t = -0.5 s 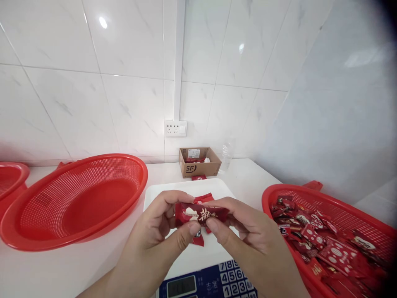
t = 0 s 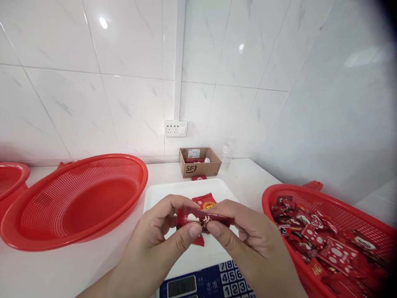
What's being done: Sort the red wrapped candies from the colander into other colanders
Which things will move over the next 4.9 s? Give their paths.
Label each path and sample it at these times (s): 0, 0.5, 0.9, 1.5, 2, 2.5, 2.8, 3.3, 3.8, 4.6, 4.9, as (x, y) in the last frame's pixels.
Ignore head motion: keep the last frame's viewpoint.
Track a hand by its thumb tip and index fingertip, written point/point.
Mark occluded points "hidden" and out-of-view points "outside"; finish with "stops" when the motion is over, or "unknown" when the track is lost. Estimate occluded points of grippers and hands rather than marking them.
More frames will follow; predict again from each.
dark red Sweet Sugar candy: (203, 219) (203, 224) (203, 216) (206, 212) (205, 215) (208, 232) (204, 233) (202, 232) (206, 223) (193, 220) (198, 224)
left hand: (201, 221)/(202, 212) (199, 231)/(204, 224) (177, 215)/(187, 195) (189, 218)/(185, 192) (200, 219)/(206, 231) (206, 228)/(210, 244) (198, 219)/(199, 245) (195, 217)/(191, 245) (188, 206)/(192, 226) (166, 208)/(171, 192) (173, 216)/(176, 199)
right hand: (205, 219)/(198, 227) (202, 230)/(196, 216) (210, 224)/(201, 210) (217, 219)/(207, 209) (209, 213)/(195, 238) (209, 217)/(218, 243) (209, 217)/(215, 244) (210, 212)/(218, 240) (213, 202)/(224, 232) (202, 231)/(196, 217) (208, 233)/(204, 231)

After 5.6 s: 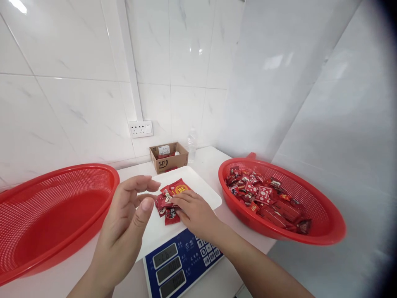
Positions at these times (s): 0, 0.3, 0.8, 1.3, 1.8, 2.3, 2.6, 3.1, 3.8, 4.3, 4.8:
dark red Sweet Sugar candy: (167, 199) (168, 201) (178, 210) (181, 209) (181, 207) (180, 199) (180, 193) (179, 184) (179, 188) stops
red packet with yellow circle: (179, 190) (179, 190) (179, 190) (179, 190) (180, 193) (177, 191) (182, 191) (187, 192) (164, 205) stops
small red candy with black label: (171, 215) (171, 215) (171, 215) (171, 216) hidden hidden hidden (155, 195) (146, 190) (155, 187) (123, 178)
small red candy with white label: (166, 191) (166, 191) (166, 191) hidden hidden hidden hidden hidden (193, 196) (208, 202) (208, 202)
left hand: (150, 193)/(150, 182) (151, 193)/(151, 183) (153, 193)/(154, 181) (186, 215)/(181, 190) (187, 206)/(182, 189) (181, 191)/(172, 180) (182, 190)/(181, 180) (202, 200)/(191, 182) (175, 201)/(169, 187) (160, 188)/(159, 183) (130, 180)/(128, 173)
right hand: (178, 209)/(168, 202) (185, 202)/(179, 205) (199, 213)/(188, 213) (226, 230)/(222, 220) (227, 229)/(221, 222) (231, 230)/(222, 225) (231, 231)/(222, 227) stops

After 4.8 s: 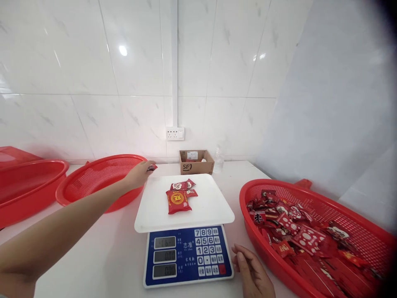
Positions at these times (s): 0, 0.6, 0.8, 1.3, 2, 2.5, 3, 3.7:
dark red Sweet Sugar candy: (182, 185) (182, 185) (182, 185) (190, 190) (191, 189) (191, 189) (191, 189) hidden
red packet with yellow circle: (177, 200) (177, 200) (181, 205) (185, 205) (184, 206) (165, 186) (145, 189) (119, 192)
left hand: (156, 171)/(156, 166) (166, 186)/(167, 176) (193, 205)/(191, 183) (193, 196)/(192, 186) (195, 216)/(194, 190) (172, 191)/(173, 176) (157, 179)/(157, 172) (195, 203)/(198, 196)

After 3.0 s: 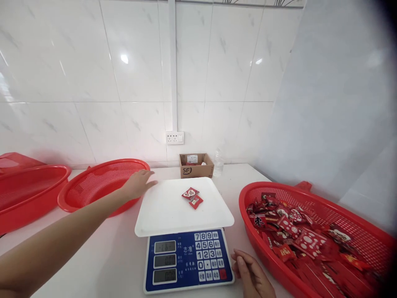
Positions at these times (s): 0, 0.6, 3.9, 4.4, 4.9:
red packet with yellow circle: (146, 192) (122, 194) stops
dark red candy with cream label: hidden hidden hidden (278, 218) (270, 178)
left hand: (157, 183)/(157, 176) (196, 206)/(198, 199) unknown
right hand: (240, 254)/(234, 253) (239, 255)/(234, 252) (262, 236)/(262, 231) (269, 224)/(270, 219) (254, 174)/(261, 180)

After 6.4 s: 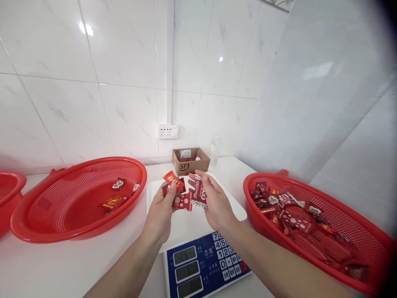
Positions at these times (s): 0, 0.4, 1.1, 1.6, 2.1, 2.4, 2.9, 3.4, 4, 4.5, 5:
small orange-red candy: (171, 178) (171, 177) (185, 184) (204, 180) (208, 209) (213, 211) (213, 211) hidden hidden hidden hidden
red polka-dot candy: (182, 201) (182, 203) (185, 219) (184, 211) (180, 213) (181, 223) (164, 201) (174, 206) (186, 213) (183, 212) (184, 200)
dark red COCO candy with checkered ends: (199, 192) (201, 202) (198, 212) (198, 212) (198, 212) (198, 212) (198, 212) (198, 212) (198, 212) (196, 212) (195, 209)
dark red candy with cream label: (178, 187) (176, 188) (181, 197) (179, 191) (179, 189) (190, 193) (204, 190) (200, 195) stops
left hand: (176, 180)/(180, 180) (176, 178)/(179, 179) (189, 188)/(192, 189) (186, 186)/(184, 180) (184, 185)/(178, 176) (193, 192)/(186, 182) (167, 185)/(166, 174) (170, 185)/(167, 172) (184, 202)/(189, 200) (185, 218)/(189, 209) (180, 208)/(183, 206)
right hand: (202, 174)/(196, 173) (192, 190)/(192, 182) (197, 179)/(191, 177) (201, 178)/(197, 182) (199, 196)/(199, 201) (197, 184)/(192, 195) (206, 188)/(205, 192) (186, 213)/(176, 204) (189, 199)/(188, 201) (194, 220)/(189, 205) (201, 203)/(194, 201)

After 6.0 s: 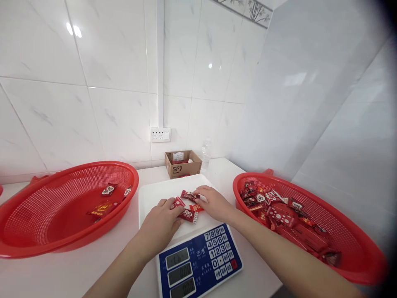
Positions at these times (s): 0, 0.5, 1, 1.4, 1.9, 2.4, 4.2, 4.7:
red polka-dot candy: (179, 203) (179, 202) (176, 201) (172, 197) (172, 198) (173, 198) (175, 204) (175, 204)
left hand: (180, 218)/(188, 211) (179, 217)/(187, 208) (177, 214)/(183, 203) (171, 210)/(177, 199) (169, 209)/(177, 203) (172, 212)/(179, 203) (165, 182)/(163, 173) (171, 187)/(168, 178)
right hand: (198, 200)/(189, 197) (193, 204)/(183, 206) (195, 223)/(186, 212) (191, 216)/(185, 209) (196, 215)/(186, 204) (203, 206)/(197, 204) unknown

